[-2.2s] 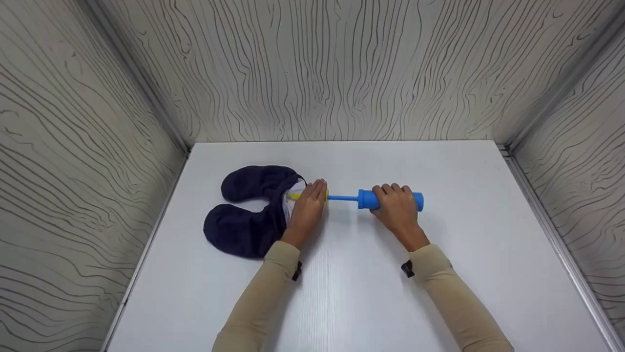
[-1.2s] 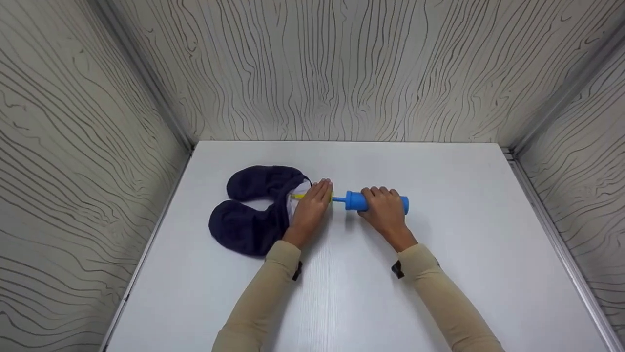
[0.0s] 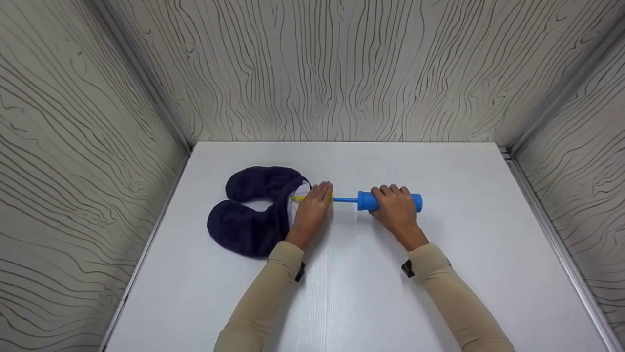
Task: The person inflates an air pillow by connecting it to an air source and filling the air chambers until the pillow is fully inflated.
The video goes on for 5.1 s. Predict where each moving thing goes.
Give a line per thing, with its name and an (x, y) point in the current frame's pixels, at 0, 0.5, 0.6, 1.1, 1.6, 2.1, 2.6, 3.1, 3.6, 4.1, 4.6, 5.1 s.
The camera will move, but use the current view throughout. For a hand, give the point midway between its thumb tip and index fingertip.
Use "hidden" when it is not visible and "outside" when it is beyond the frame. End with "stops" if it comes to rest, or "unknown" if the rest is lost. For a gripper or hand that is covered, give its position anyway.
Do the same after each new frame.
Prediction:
blue hand pump with yellow nozzle: (364, 200) (345, 201) (345, 201) (362, 199) (376, 199) (367, 201) (349, 202) (352, 201) (367, 199) (379, 199) (366, 199) (346, 200)
right hand: (378, 207) (358, 207) (359, 207) (377, 207) (393, 207) (381, 208) (362, 209) (365, 209) (383, 207) (397, 206) (380, 206) (359, 207)

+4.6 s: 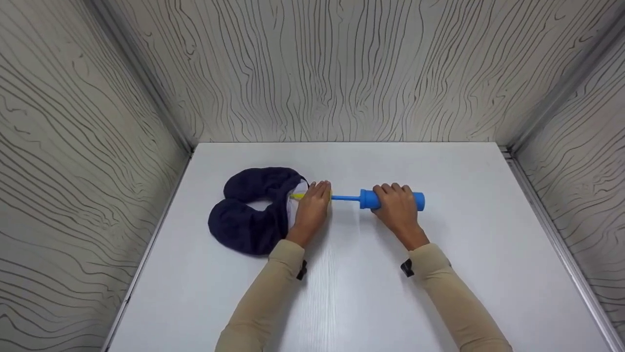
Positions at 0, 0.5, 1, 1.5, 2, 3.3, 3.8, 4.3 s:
blue hand pump with yellow nozzle: (366, 199) (346, 200) (355, 199) (373, 201) (371, 201) (362, 199) (375, 201) (358, 202)
right hand: (380, 206) (360, 207) (369, 207) (390, 208) (387, 207) (377, 207) (391, 208) (371, 208)

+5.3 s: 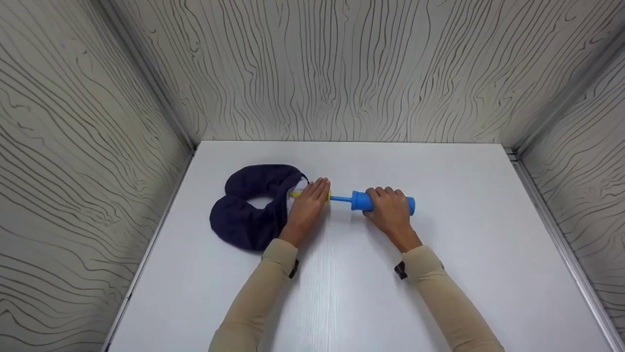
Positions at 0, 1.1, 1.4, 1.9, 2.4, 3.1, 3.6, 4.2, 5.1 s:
blue hand pump with yellow nozzle: (358, 200) (366, 199) (353, 200) (350, 199) (370, 201) (374, 198) (351, 199) (351, 199) (380, 199)
right hand: (373, 208) (380, 206) (365, 206) (363, 206) (384, 210) (388, 206) (363, 206) (363, 206) (396, 206)

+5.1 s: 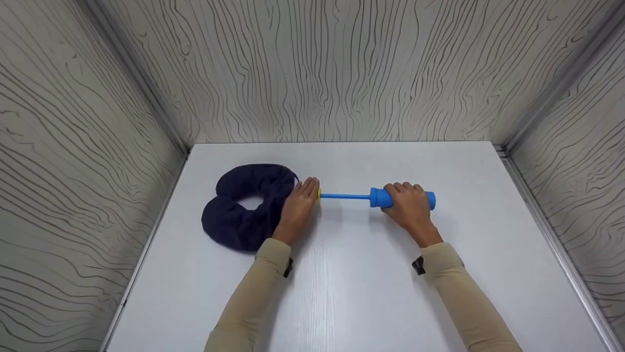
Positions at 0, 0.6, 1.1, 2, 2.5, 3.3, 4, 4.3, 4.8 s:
blue hand pump with yellow nozzle: (374, 198) (354, 193) (339, 196) (365, 193) (360, 196) (339, 196) (359, 196) (370, 196) (355, 197)
right hand: (390, 204) (368, 200) (352, 202) (380, 200) (373, 202) (351, 202) (374, 203) (384, 202) (368, 203)

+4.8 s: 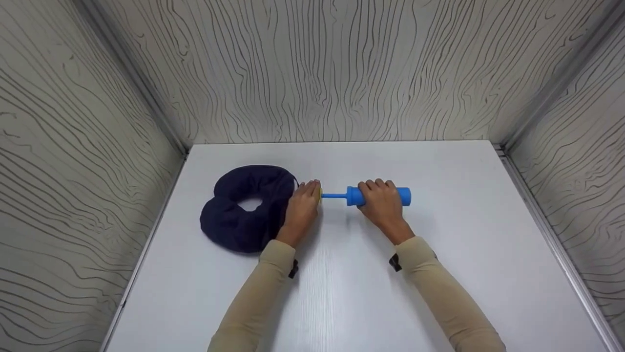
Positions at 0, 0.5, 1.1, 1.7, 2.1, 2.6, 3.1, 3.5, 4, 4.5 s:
blue hand pump with yellow nozzle: (353, 197) (336, 197) (350, 195) (366, 193) (360, 194) (343, 194) (338, 196) (352, 194) (369, 193) (360, 195)
right hand: (367, 203) (349, 203) (363, 201) (381, 199) (374, 199) (355, 200) (352, 202) (366, 200) (383, 200) (372, 201)

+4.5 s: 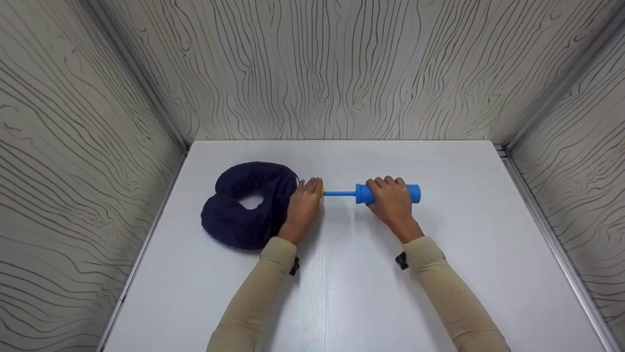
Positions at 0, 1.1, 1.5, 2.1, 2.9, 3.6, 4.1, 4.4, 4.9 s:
blue hand pump with yellow nozzle: (361, 194) (351, 193) (364, 193) (360, 198) (338, 198) (363, 194) (367, 195) (356, 197) (342, 198)
right hand: (373, 200) (363, 200) (379, 200) (371, 204) (352, 203) (378, 200) (379, 201) (368, 202) (354, 204)

